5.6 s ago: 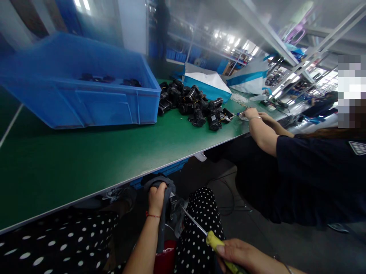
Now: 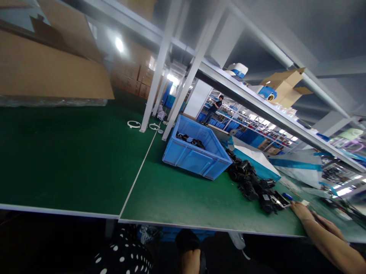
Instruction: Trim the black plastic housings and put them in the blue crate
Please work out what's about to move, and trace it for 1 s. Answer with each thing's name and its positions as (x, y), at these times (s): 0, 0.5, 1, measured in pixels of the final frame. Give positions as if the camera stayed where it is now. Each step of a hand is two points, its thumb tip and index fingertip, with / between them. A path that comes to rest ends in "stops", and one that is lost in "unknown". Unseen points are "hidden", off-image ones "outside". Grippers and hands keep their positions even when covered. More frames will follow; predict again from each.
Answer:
black plastic housing: (190, 245) (202, 269) outside
left hand: (193, 249)/(201, 257) (200, 242)/(203, 255) (207, 252)/(209, 266)
right hand: (292, 239)/(281, 224) outside outside

